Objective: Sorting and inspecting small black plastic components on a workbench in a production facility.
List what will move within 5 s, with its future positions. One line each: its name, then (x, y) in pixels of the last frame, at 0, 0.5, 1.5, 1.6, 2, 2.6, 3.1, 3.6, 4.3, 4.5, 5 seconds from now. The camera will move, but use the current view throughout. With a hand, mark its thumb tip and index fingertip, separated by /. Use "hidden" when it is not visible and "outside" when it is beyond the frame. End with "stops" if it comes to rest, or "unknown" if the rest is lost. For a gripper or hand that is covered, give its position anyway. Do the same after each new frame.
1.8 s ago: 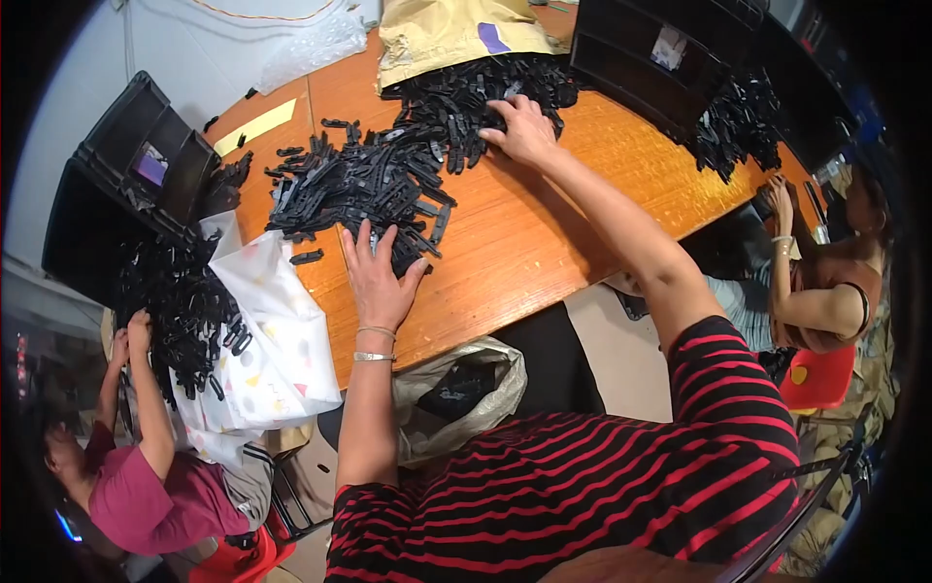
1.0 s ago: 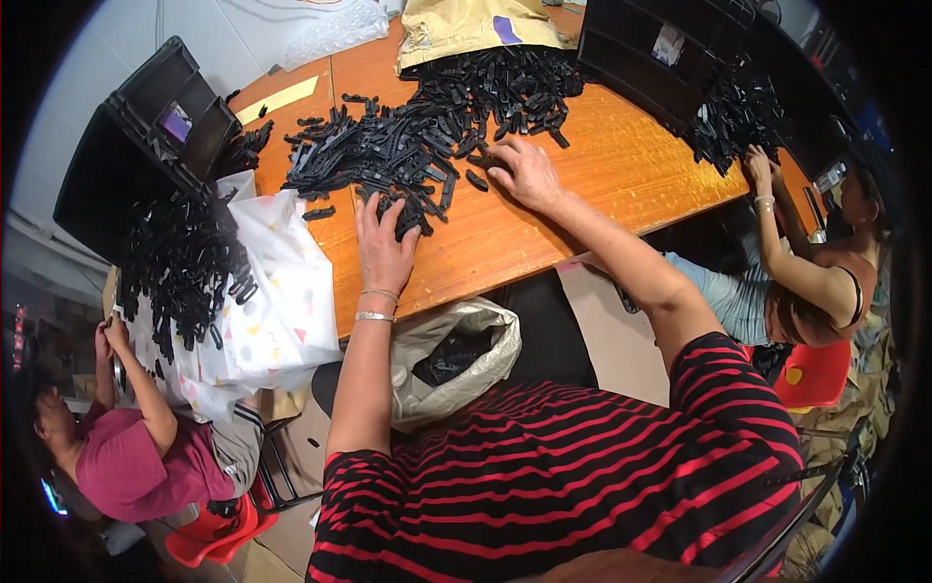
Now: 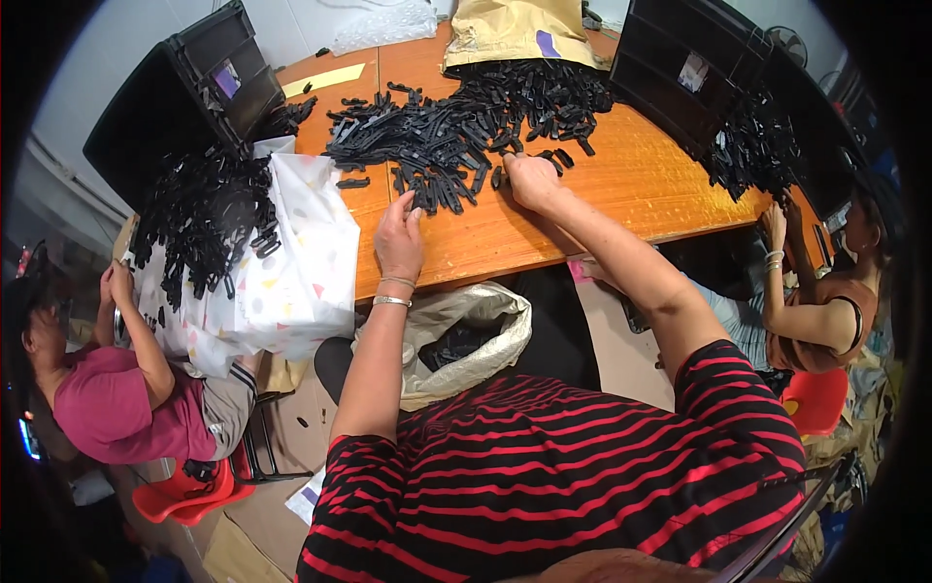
long black plastic strip: (409, 204) (404, 205) (433, 222) (443, 220) (448, 221) (452, 240) hidden hidden hidden hidden hidden
short black plastic clip: (507, 172) (515, 199) (507, 196) (487, 202) (466, 221) (457, 239) hidden hidden hidden hidden hidden
short black plastic clip: hidden hidden hidden hidden (536, 185) (536, 185) (536, 185) (536, 191) (517, 218) stops
left hand: (418, 210)/(411, 194) (404, 206)/(398, 189) (431, 223)/(428, 211) (441, 221)/(438, 208) (455, 230)/(449, 213) (470, 240)/(461, 233) (437, 241)/(430, 226) (438, 224)/(438, 210) (442, 230)/(438, 222) (447, 220)/(445, 205) (461, 220)/(458, 200)
right hand: (518, 172)/(511, 167) (519, 207)/(515, 197) (509, 205)/(521, 199) (489, 212)/(496, 201) (471, 234)/(475, 217) (466, 252)/(475, 230) (470, 332)/(474, 311) (547, 192)/(539, 183) (517, 219)/(530, 214) (523, 217)/(537, 210) (525, 221)/(526, 208)

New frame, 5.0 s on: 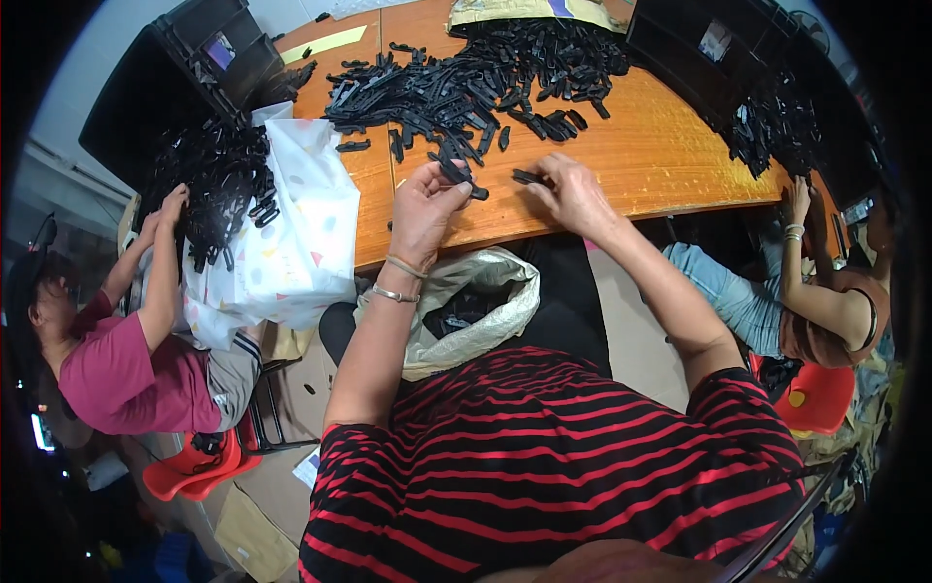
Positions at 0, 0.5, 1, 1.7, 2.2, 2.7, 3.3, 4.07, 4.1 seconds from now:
long black plastic strip: (462, 179) (465, 183) (469, 210) hidden hidden hidden hidden hidden hidden
short black plastic clip: (527, 178) (480, 185) (468, 211) hidden hidden hidden hidden hidden hidden
long black plastic strip: hidden (399, 211) (399, 211) (412, 201) (438, 195) (449, 201) (442, 203) (452, 279) (452, 279)
short black plastic clip: (504, 137) (504, 137) (504, 137) (508, 139) (466, 169) (462, 183) (453, 200) (461, 280) (461, 280)
left hand: (466, 184)/(463, 163) (478, 197)/(472, 175) (488, 219)/(475, 202) (409, 207)/(399, 204) (434, 198)/(437, 189) (458, 208)/(454, 194) (461, 210)/(455, 194) (452, 278)/(442, 269) (450, 282)/(440, 271)
right hand: (534, 186)/(535, 172) (490, 198)/(488, 181) (483, 227)/(495, 204) (500, 138)/(521, 139) (469, 181)/(478, 177) (464, 198)/(464, 187) (468, 211)/(468, 193) (469, 294)/(473, 275) (476, 295)/(477, 276)

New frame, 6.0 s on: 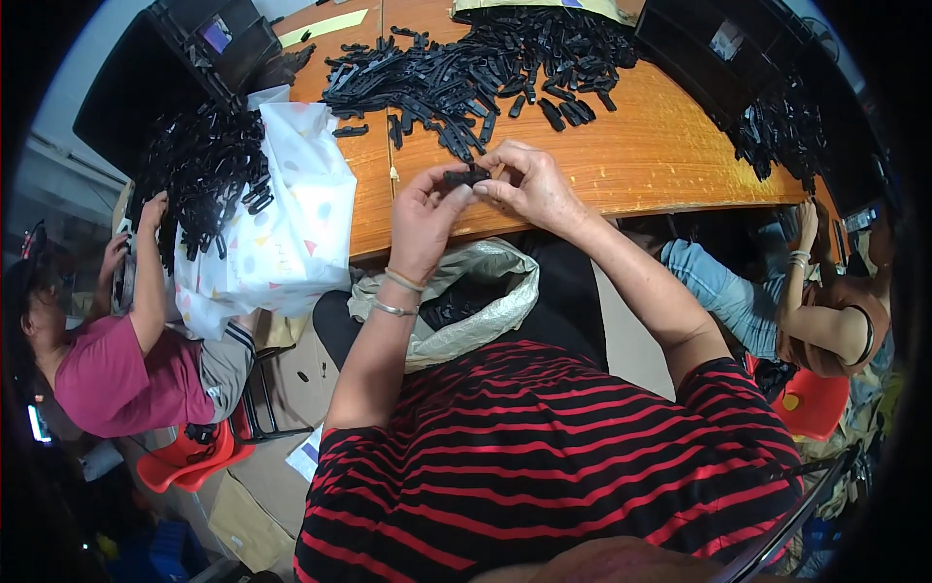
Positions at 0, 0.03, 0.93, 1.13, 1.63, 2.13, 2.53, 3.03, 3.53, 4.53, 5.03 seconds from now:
long black plastic strip: (459, 178) (455, 177) (453, 184) (447, 197) hidden hidden hidden hidden hidden hidden hidden
short black plastic clip: (478, 173) (474, 174) (462, 182) (454, 196) hidden hidden hidden hidden hidden hidden hidden
long black plastic strip: hidden hidden hidden hidden hidden (436, 138) (446, 162) (450, 168) (455, 183) hidden hidden
short black plastic clip: hidden hidden hidden hidden (549, 115) (540, 114) (498, 149) (467, 169) (466, 181) hidden hidden
short black plastic clip: hidden hidden hidden hidden hidden hidden (540, 118) (540, 118) (540, 118) (533, 120) (498, 154)
left hand: (463, 182)/(466, 168) (461, 182)/(462, 167) (471, 192)/(459, 171) (468, 204)/(463, 190) (434, 210)/(431, 185) (441, 150)/(440, 141) (450, 163)/(448, 146) (459, 178)/(457, 156) (466, 189)/(457, 167) (473, 138)/(459, 136) (458, 158)/(457, 147)
right hand: (479, 186)/(483, 166) (479, 187)/(481, 168) (472, 191)/(469, 162) (462, 216)/(472, 196) (500, 220)/(503, 205) (551, 128)/(558, 120) (505, 161)/(511, 153) (475, 180)/(477, 164) (464, 198)/(470, 175) (537, 129)/(530, 115) (495, 167)/(498, 152)

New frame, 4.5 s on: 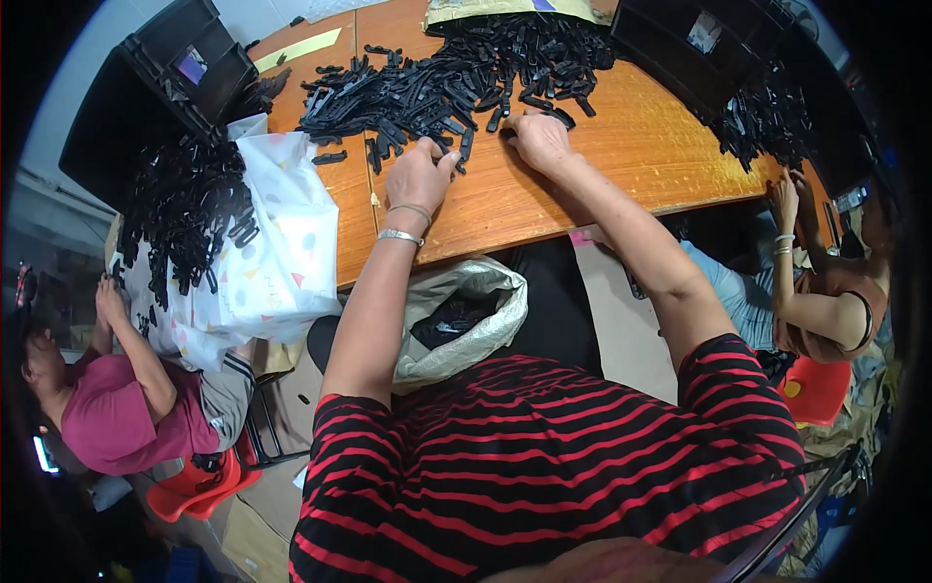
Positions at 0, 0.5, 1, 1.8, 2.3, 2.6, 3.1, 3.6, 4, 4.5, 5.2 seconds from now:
long black plastic strip: (441, 156) (434, 178) (432, 179) (433, 207) hidden hidden hidden hidden hidden hidden hidden
short black plastic clip: (510, 133) (473, 175) (450, 178) (438, 208) hidden hidden hidden hidden hidden hidden hidden
long black plastic strip: hidden hidden hidden hidden hidden (447, 149) (444, 165) (460, 206) (445, 186) (437, 188) (434, 203)
short black plastic clip: hidden hidden hidden hidden (547, 122) (543, 118) (501, 152) (459, 172) (464, 175) (455, 188) (442, 203)
left hand: (450, 156)/(437, 154) (436, 178)/(435, 166) (448, 190)/(438, 176) (451, 209)/(443, 199) (429, 213)/(425, 199) (454, 159)/(447, 150) (458, 176)/(446, 162) (453, 184)/(463, 174) (456, 193)/(453, 176) (447, 196)/(444, 175) (453, 211)/(445, 192)
right hand: (515, 140)/(507, 126) (474, 186)/(476, 169) (461, 183)/(462, 166) (449, 226)/(456, 201) (459, 256)/(456, 231) (537, 124)/(543, 113) (501, 163)/(511, 158) (469, 174)/(469, 159) (469, 181)/(468, 175) (462, 197)/(463, 180) (450, 217)/(450, 200)

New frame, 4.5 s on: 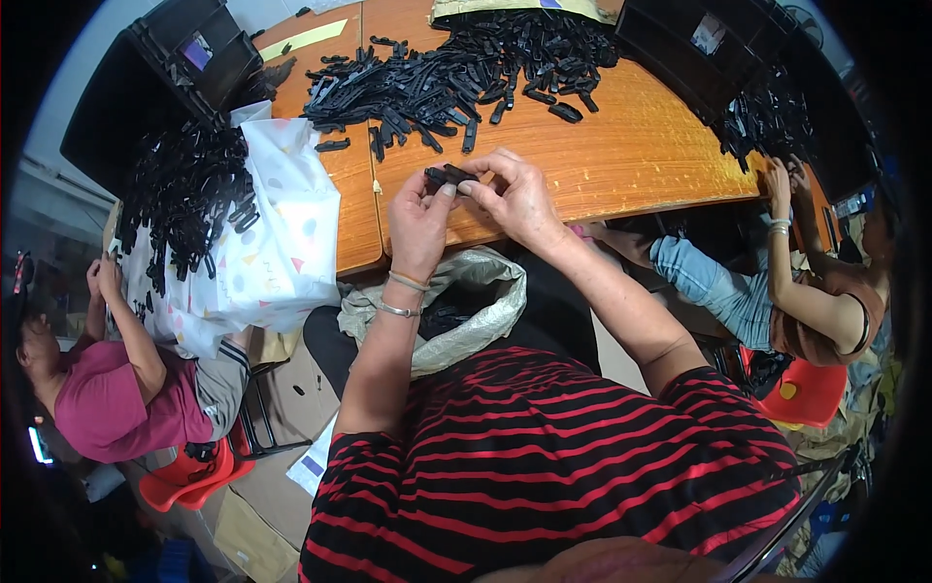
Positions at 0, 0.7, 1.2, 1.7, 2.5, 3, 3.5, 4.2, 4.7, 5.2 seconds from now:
long black plastic strip: (441, 176) (438, 191) (430, 201) (420, 206) hidden hidden hidden hidden hidden hidden
short black plastic clip: (460, 175) (447, 188) (442, 200) (434, 206) hidden hidden hidden hidden hidden hidden
long black plastic strip: hidden hidden hidden hidden (429, 139) (430, 140) (438, 163) (430, 162) (432, 165) (432, 176)
short black plastic clip: hidden hidden hidden hidden (497, 112) (499, 112) (470, 149) (451, 167) (451, 172) (444, 179)
left hand: (451, 184)/(448, 164) (457, 198)/(450, 179) (445, 204)/(439, 187) (434, 209)/(423, 187) (425, 250)/(423, 236) (425, 140)/(428, 134) (435, 162)/(430, 146) (437, 173)/(430, 143) (440, 177)/(432, 148) (447, 184)/(435, 155)
right hand: (466, 186)/(468, 169) (454, 205)/(454, 188) (444, 215)/(446, 194) (444, 218)/(442, 190) (491, 187)/(494, 182) (497, 114)/(506, 107) (474, 161)/(481, 153) (455, 176)/(463, 160) (459, 180)/(463, 164) (455, 193)/(461, 164)

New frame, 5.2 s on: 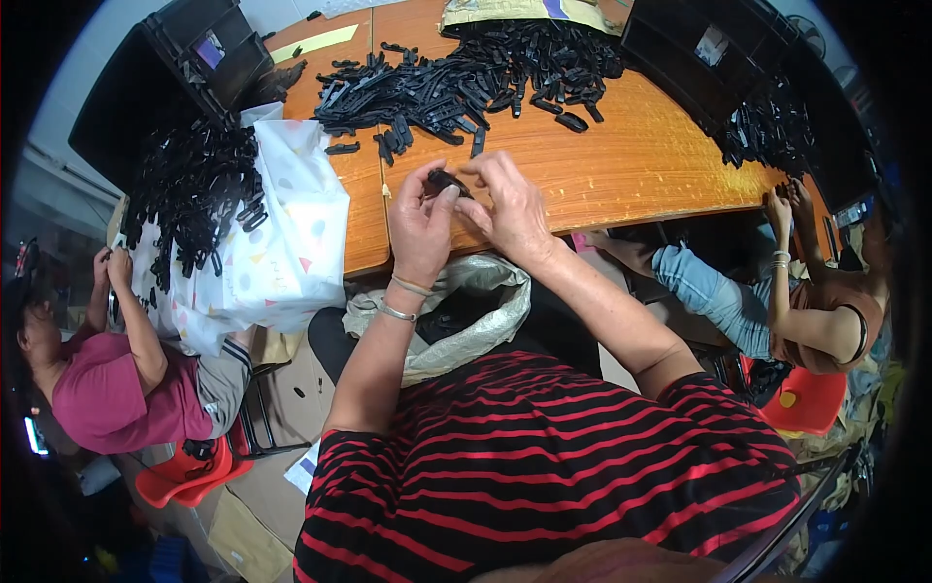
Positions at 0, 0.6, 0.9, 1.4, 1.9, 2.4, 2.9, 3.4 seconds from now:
long black plastic strip: (441, 181) (433, 198) (445, 220) hidden hidden hidden hidden hidden
short black plastic clip: (453, 184) (442, 199) (451, 221) hidden hidden hidden hidden hidden
long black plastic strip: (478, 141) (478, 141) (478, 141) (478, 136) (487, 158) (472, 170) (477, 160) (467, 157)
short black plastic clip: hidden hidden hidden hidden (548, 131) (512, 141) (493, 151) (482, 162)
left hand: (455, 189)/(444, 160) (447, 202)/(441, 182) (451, 219)/(451, 211) (480, 145)/(467, 138) (485, 163)/(476, 152) (482, 159)/(470, 162) (481, 160)/(474, 142) (479, 169)/(468, 142)
right hand: (463, 198)/(469, 170) (449, 215)/(452, 184) (449, 251)/(450, 223) (540, 150)/(543, 144) (562, 128)/(561, 122) (516, 149)/(525, 144) (496, 162)/(500, 149) (487, 174)/(490, 159)

